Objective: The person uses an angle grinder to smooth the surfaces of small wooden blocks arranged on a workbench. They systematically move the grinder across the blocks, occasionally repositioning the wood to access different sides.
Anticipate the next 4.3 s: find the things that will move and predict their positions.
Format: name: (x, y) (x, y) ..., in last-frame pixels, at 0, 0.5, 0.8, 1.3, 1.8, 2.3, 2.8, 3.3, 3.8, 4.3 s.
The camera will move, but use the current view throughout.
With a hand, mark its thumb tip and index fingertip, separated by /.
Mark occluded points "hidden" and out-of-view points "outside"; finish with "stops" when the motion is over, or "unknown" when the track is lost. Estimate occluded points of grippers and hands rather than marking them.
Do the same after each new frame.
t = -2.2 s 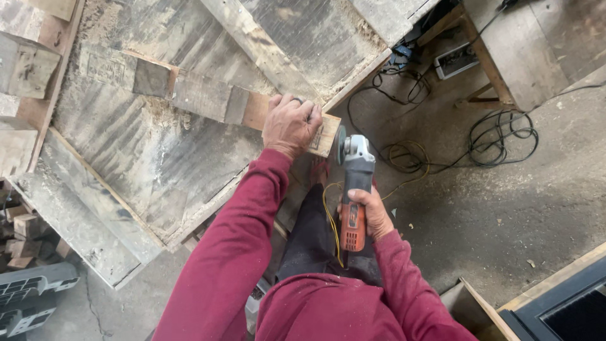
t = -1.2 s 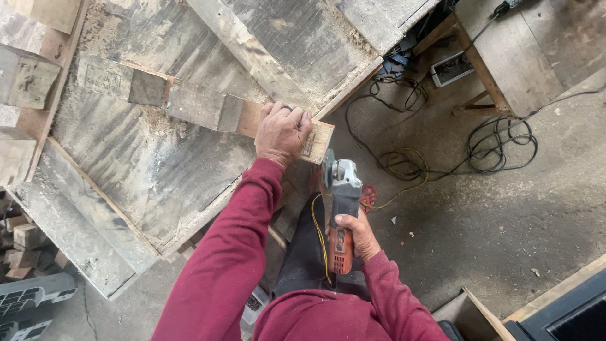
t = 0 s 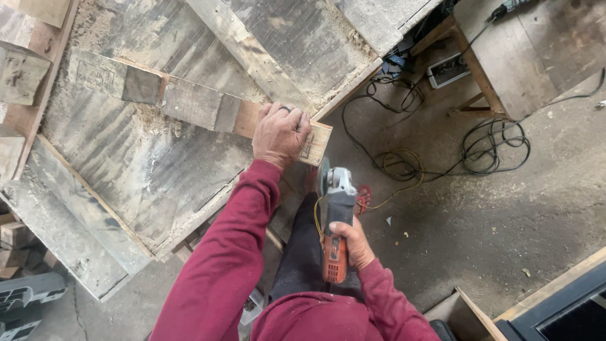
angle grinder: (338, 214) (346, 198) (351, 188) (365, 172) (304, 128) (289, 122) (296, 130) (362, 154) (379, 184) (357, 177)
pallet board with three stamped blocks: (196, 104) (197, 104) (199, 101) (187, 97) (196, 105) (186, 83) (176, 98) (191, 77) (203, 72) (202, 69)
left hand: (309, 114)/(300, 122) (306, 115)/(299, 123) (304, 114)/(299, 119) (288, 105)/(287, 95) (217, 121)/(225, 78) (198, 83)/(147, 64) (203, 81)/(159, 62) (281, 158)/(298, 126) (314, 139)/(321, 83) (327, 84)/(313, 96)
right hand: (335, 222)/(331, 212) (342, 211)/(339, 202) (346, 198)/(340, 192) (357, 191)/(350, 185) (294, 150)/(295, 145) (278, 144)/(282, 137) (288, 147)/(290, 136) (353, 169)/(350, 158) (372, 193)/(371, 180) (350, 189)/(344, 178)

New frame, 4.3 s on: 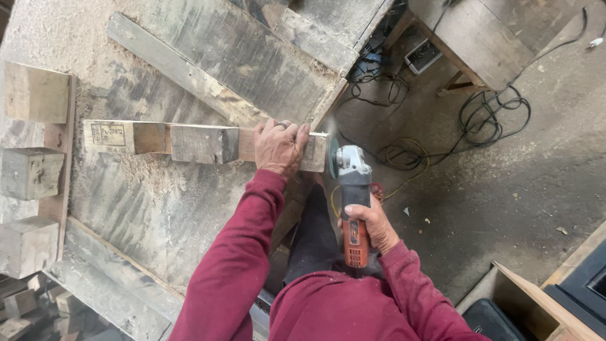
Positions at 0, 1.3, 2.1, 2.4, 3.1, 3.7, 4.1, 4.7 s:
angle grinder: (354, 197) (356, 185) (355, 200) (356, 195) (354, 200) (351, 209) (354, 200) (354, 188)
right hand: (350, 209)/(344, 199) (352, 192)/(350, 186) (355, 207)/(348, 200) (354, 203)/(349, 197) (353, 211)/(346, 205) (348, 219)/(342, 212) (350, 213)/(345, 201) (350, 201)/(344, 188)

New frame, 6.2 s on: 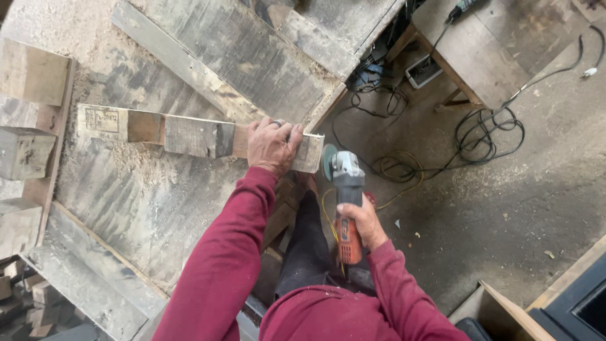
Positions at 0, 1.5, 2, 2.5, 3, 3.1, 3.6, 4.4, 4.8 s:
angle grinder: (347, 199) (348, 209) (346, 204) (347, 213) (387, 178) (377, 165) (323, 94) (319, 93) (303, 86)
pallet board with three stamped blocks: (198, 137) (198, 137) (196, 136) (196, 135) (206, 137) (204, 142) (204, 142) (210, 160) (229, 153)
left hand: (301, 127)/(293, 135) (300, 127)/(293, 133) (301, 127)/(293, 134) (300, 125)/(292, 134) (300, 133)/(296, 121) (314, 145)/(303, 131) (342, 186)/(342, 166) (280, 161)/(255, 142) (258, 153)/(263, 131)
right hand: (341, 206)/(339, 196) (346, 218)/(338, 209) (346, 214)/(340, 207) (345, 221)/(339, 215) (380, 195)/(382, 178) (368, 180)/(369, 166) (321, 115)/(325, 106) (320, 104)/(320, 96) (299, 98)/(304, 89)

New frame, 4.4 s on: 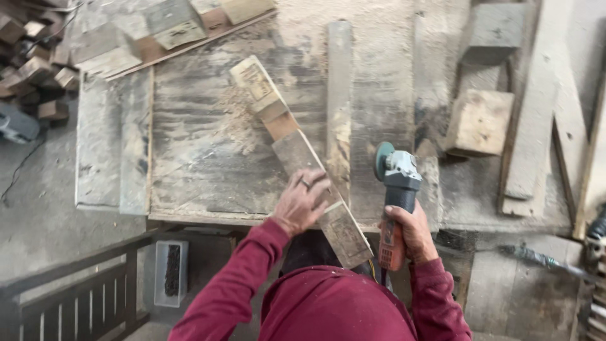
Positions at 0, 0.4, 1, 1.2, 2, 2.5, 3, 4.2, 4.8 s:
angle grinder: (398, 201) (394, 183) (367, 140) (330, 130) (297, 125) (293, 113) (290, 116) (446, 231) (453, 221)
pallet board with three stamped blocks: (298, 159) (309, 159) (205, 133) (176, 92) (177, 28) (185, 35) (164, 55) (160, 7) (160, 7)
pallet board with three plain blocks: (494, 38) (494, 38) (494, 38) (494, 38) (494, 38) (494, 38) (494, 38) (494, 38) (423, 13)
left hand: (329, 203)/(332, 179) (316, 172)/(336, 167) (217, 143)/(216, 106) (174, 91)/(155, 47) (172, 16)/outside (180, 21)/(166, 2) outside/(136, 4) (496, 103)/(449, 68) (384, 89)/(384, 71)
right hand: (391, 209)/(395, 200) (384, 189)/(390, 182) (358, 142)/(366, 142) (320, 139)/(332, 133) (280, 130)/(292, 120) (271, 121)/(285, 113) (276, 127)/(288, 116) (425, 233)/(430, 227) (434, 224)/(437, 218)

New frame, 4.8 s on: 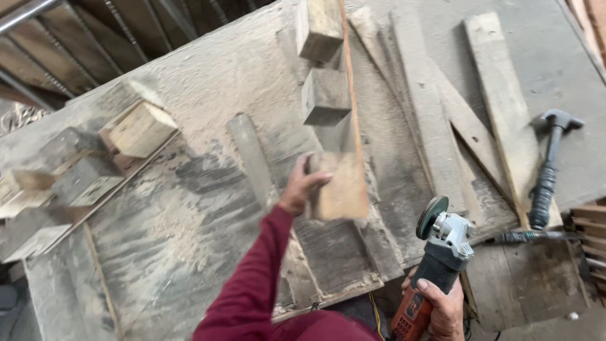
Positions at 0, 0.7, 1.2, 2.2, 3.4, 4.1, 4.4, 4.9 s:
angle grinder: (437, 270) (343, 252) (344, 265) (279, 270) (247, 292) (302, 313) (337, 295) (348, 288)
pallet board with three plain blocks: (329, 98) (248, 186) (248, 187) (150, 286) (182, 290) (185, 336) (189, 326) (193, 320)
left hand: (326, 177)/(319, 155) (246, 238)/(217, 214) (257, 166)/(248, 182) (111, 280)/(138, 291) (149, 314)/(151, 308) outside (257, 287)/(212, 243) (268, 266)/(245, 221)
right hand: (423, 281)/(422, 268) (332, 267)/(339, 250) (333, 277)/(340, 265) (269, 289)/(277, 271) (239, 315)/(249, 286) (295, 334)/(301, 311) (330, 311)/(332, 299) (341, 304)/(344, 284)

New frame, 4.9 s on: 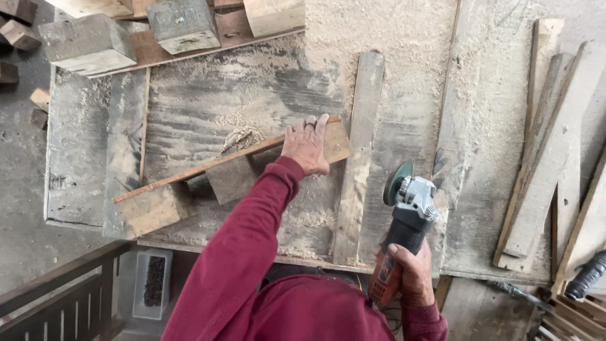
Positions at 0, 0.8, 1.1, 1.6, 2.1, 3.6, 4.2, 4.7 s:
angle grinder: (403, 235) (377, 219) (337, 226) (254, 230) (203, 187) (173, 231) (190, 226) (183, 229)
pallet board with three plain blocks: (231, 175) (234, 140) stops
left hand: (320, 171)/(321, 116) (365, 232)/(373, 215) (347, 244)/(350, 215) (252, 252)/(265, 231) (229, 260)/(186, 229) (171, 233)/(185, 221) (190, 232)/(202, 220) (182, 236)/(196, 222)
right hand: (395, 244)/(395, 228) (368, 236)/(375, 210) (332, 248)/(336, 214) (257, 270)/(274, 234) (214, 219)/(223, 188) (180, 268)/(192, 210) (194, 267)/(213, 209) (190, 269)/(205, 209)

